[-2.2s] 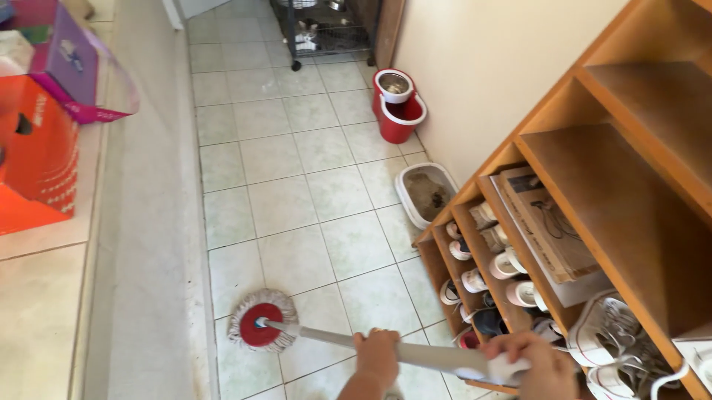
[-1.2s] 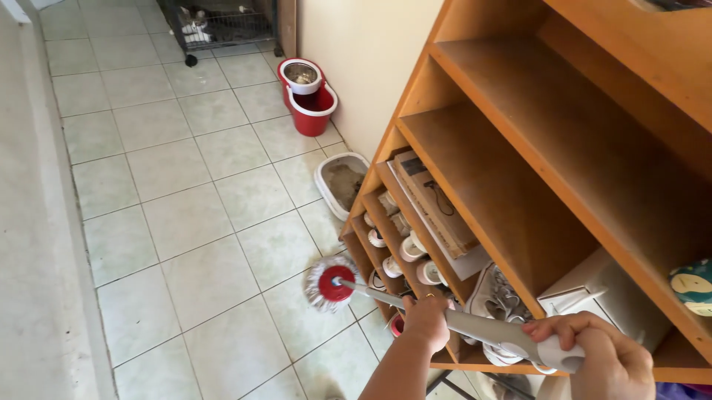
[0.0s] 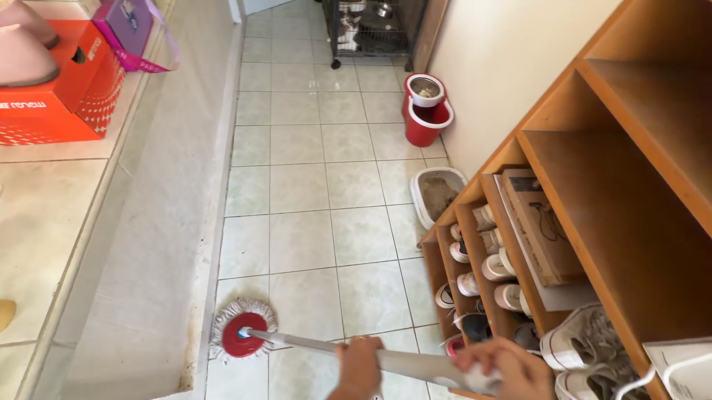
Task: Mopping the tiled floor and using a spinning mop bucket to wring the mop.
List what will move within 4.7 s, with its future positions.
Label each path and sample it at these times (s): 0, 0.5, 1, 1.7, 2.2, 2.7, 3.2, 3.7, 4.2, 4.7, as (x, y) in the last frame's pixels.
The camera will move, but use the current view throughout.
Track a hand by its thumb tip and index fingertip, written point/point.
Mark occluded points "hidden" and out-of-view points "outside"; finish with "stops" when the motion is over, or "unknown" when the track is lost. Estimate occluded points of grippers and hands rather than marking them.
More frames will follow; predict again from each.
spin mop with red head and grey handle: (306, 342) (460, 374) (419, 393) outside outside outside outside outside outside outside
left hand: (370, 361)/(384, 354) outside outside outside outside outside outside outside outside outside

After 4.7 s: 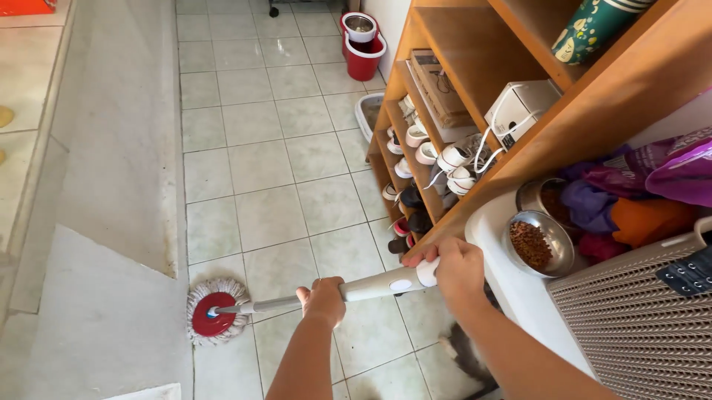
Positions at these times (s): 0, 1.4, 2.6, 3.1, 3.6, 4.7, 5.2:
spin mop with red head and grey handle: (278, 303) (364, 343) (430, 364) (472, 378) (308, 359) (409, 310) (306, 303)
left hand: (334, 303)/(347, 285) (442, 345)/(450, 332) unknown
right hand: (444, 244)/(437, 259) (618, 287)/(599, 306) outside unknown

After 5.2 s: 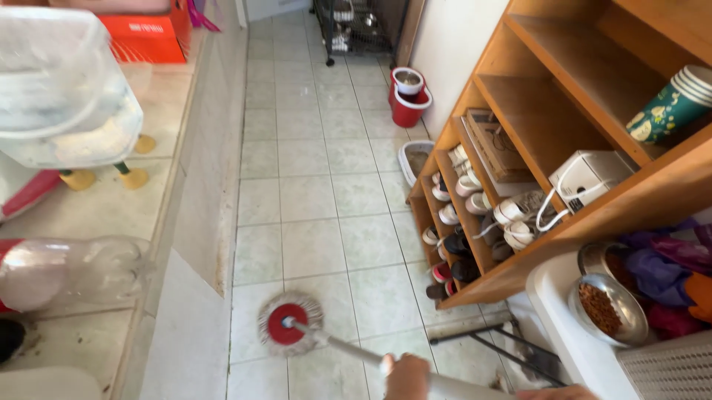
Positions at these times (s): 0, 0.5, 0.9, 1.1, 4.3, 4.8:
spin mop with red head and grey handle: (350, 349) (343, 334) (444, 331) (455, 330) (347, 122) (392, 30)
left hand: (420, 375)/(426, 377) (408, 348)/(418, 353) (494, 372)/(507, 379) (502, 377)/(515, 383) (381, 137)/(383, 138) (421, 36)/(430, 33)

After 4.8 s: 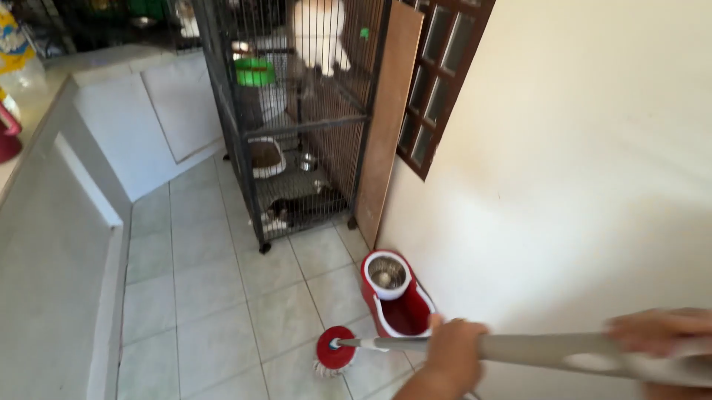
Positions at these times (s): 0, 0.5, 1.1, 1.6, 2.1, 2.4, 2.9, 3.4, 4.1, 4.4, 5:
spin mop with red head and grey handle: (400, 344) (435, 229) (471, 151) (441, 177) (417, 217) (440, 150) (403, 193) (411, 192) (410, 192) (405, 213) (431, 130)
left hand: (472, 355)/(488, 343) (504, 218)/(527, 208) (467, 185)/(471, 185) (440, 211)/(440, 211) (423, 225)/(420, 218) (462, 161)/(459, 159) (413, 197)/(412, 192) (421, 185)/(417, 178) (422, 179)/(417, 174) (412, 218)/(408, 210) (458, 116)/(449, 114)

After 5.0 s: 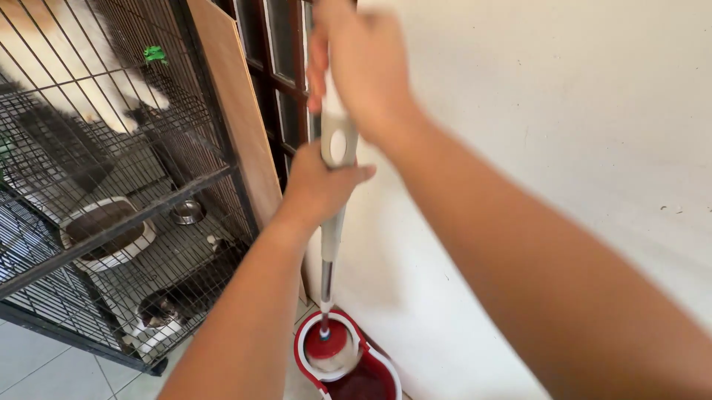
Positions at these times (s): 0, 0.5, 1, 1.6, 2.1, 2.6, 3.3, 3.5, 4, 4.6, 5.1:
spin mop with red head and grey handle: (332, 233) (335, 310) (329, 319) (319, 220) (336, 302) outside outside outside outside outside outside
red spin mop bucket: (348, 364) (348, 364) (348, 364) (348, 364) (348, 364) outside hidden outside hidden hidden hidden
left hand: (371, 177)/(357, 175) (361, 261)/(356, 250) (347, 309)/(334, 295) (347, 226)/(346, 216) (367, 304)/(362, 303) (356, 396)/(357, 392) outside outside outside outside outside
right hand: (320, 17)/(317, 61) (324, 198)/(324, 229) (319, 279)/(322, 300) (289, 134)/(297, 173) (337, 257)/(332, 285) (332, 339)/(332, 382) outside outside outside unknown

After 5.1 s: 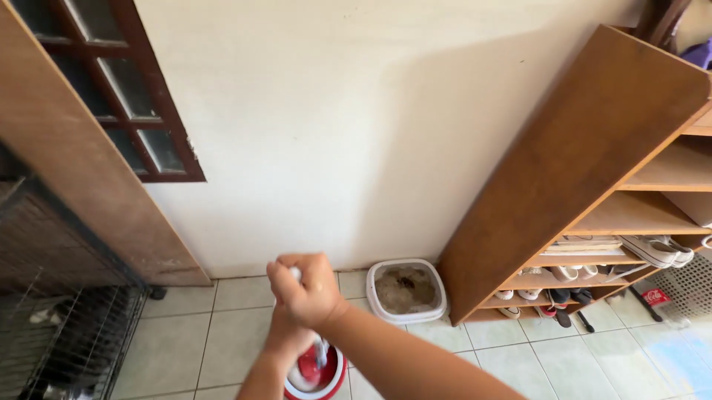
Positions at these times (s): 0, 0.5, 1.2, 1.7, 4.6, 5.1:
spin mop with red head and grey handle: (315, 342) (307, 277) (311, 256) (309, 206) hidden (314, 91)
left hand: (328, 290)/(322, 288) (311, 218)/(311, 216) (337, 185)/(323, 185) (328, 250)/(318, 224) unknown
right hand: (275, 261)/(282, 286) (301, 273)/(299, 229) (295, 256)/(295, 262) (281, 126)/(290, 147) unknown

